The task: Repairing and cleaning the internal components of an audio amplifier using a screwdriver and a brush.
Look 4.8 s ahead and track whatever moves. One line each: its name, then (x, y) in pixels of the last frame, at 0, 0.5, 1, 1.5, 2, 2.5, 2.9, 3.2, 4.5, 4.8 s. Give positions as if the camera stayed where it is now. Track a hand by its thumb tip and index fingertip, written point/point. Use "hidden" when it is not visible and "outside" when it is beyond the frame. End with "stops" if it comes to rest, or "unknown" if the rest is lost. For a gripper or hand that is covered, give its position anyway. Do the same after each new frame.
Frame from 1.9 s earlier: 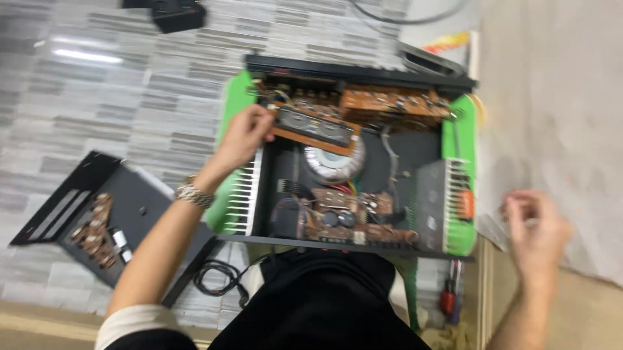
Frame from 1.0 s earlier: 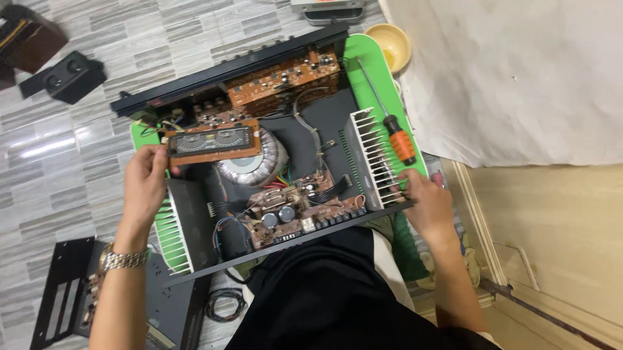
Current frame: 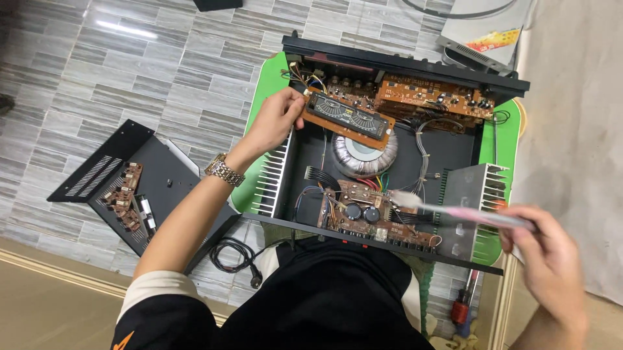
pink and white toothbrush: (462, 213) (371, 153) (371, 149) (370, 144) (398, 160) (387, 155) (395, 160) (371, 149) (423, 174) (385, 156)
left hand: (303, 100)/(302, 109) (302, 109)/(308, 105) (303, 109)/(310, 98) stops
right hand: (515, 228)/(503, 213) (412, 164)/(408, 160) (395, 157)/(411, 161) (388, 157)/(405, 160) (419, 179)/(442, 177) (406, 173)/(428, 170) (415, 181)/(440, 181) (392, 166)/(411, 170) (445, 193)/(471, 196) (404, 171)/(422, 176)

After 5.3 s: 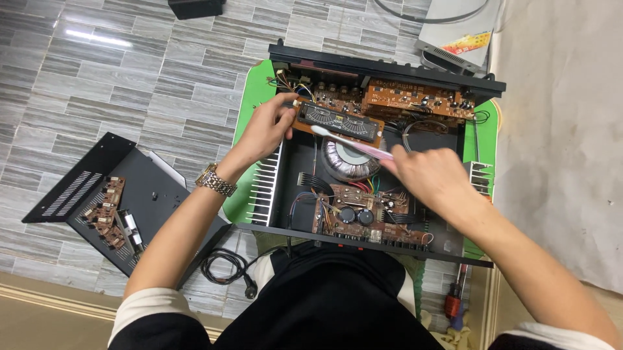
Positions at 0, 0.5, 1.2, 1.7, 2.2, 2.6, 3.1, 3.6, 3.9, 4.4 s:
pink and white toothbrush: (367, 149) (441, 171) (432, 161) (415, 180) (416, 166) (396, 159) (392, 171) (393, 154) (392, 168) (393, 162)
left hand: (292, 112)/(300, 97) (293, 109)/(300, 95) (296, 112)/(301, 102) (307, 104)/(296, 115) (307, 109)/(299, 107) (309, 110)/(301, 108) (309, 110)/(299, 109) (309, 110)/(300, 108) (308, 109)/(292, 116) (308, 111)/(299, 110)
right hand: (388, 164)/(404, 167) (469, 194)/(493, 198) (453, 186)/(473, 186) (430, 211)/(432, 201) (426, 201)/(412, 174) (389, 195)/(389, 161) (387, 214)/(387, 177) (384, 190)/(388, 153) (386, 214)/(391, 173) (388, 204)/(388, 163)

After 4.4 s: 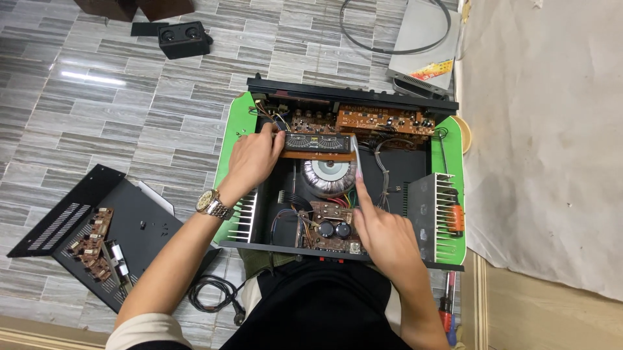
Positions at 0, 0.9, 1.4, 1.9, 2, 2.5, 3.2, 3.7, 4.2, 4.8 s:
pink and white toothbrush: (359, 176) (358, 175) (360, 176) (359, 179) (359, 168) (359, 171) (357, 169) (346, 165) (296, 172) (325, 169)
right hand: (357, 215)/(355, 177) (355, 212)/(356, 175) (355, 216)/(356, 177) (353, 221)/(356, 184) (353, 204)/(358, 168) (350, 209)/(356, 172) (346, 210)/(353, 174) (352, 198)/(348, 168) (306, 200)/(298, 173) (334, 202)/(323, 172)

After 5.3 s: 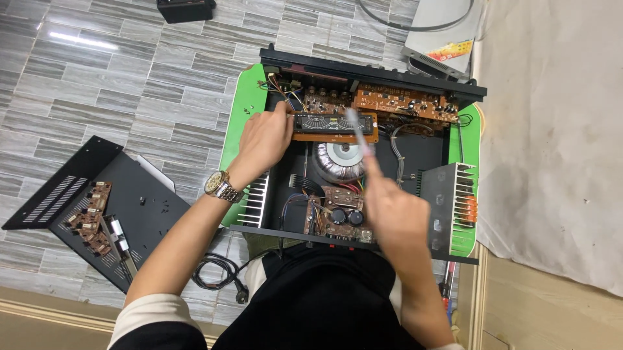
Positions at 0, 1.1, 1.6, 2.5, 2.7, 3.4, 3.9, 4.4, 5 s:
pink and white toothbrush: (366, 151) (329, 157) (365, 151) (363, 154) (324, 159) (318, 151) (412, 157) (367, 157) (315, 159)
right hand: (373, 184)/(368, 151) (338, 190)/(332, 163) (370, 188)/(362, 155) (375, 193)/(366, 163) (335, 190)/(328, 159) (327, 183)/(319, 154) (420, 186)/(416, 159) (376, 189)/(369, 160) (325, 189)/(316, 160)

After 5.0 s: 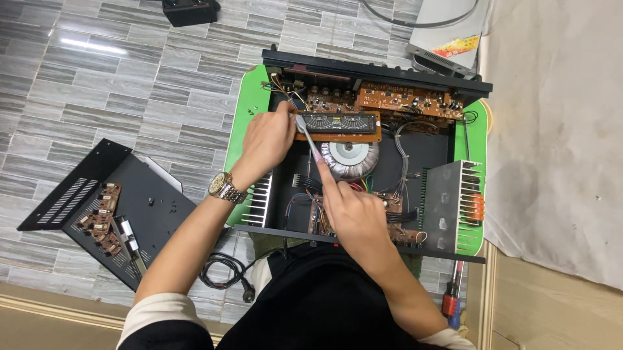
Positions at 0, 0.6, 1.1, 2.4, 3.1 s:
pink and white toothbrush: (318, 157) (389, 150) (361, 163) (336, 159) (385, 167)
right hand: (328, 187)/(319, 158) (394, 190)/(388, 160) (372, 201)/(360, 170) (347, 192)/(339, 165) (395, 205)/(388, 173)

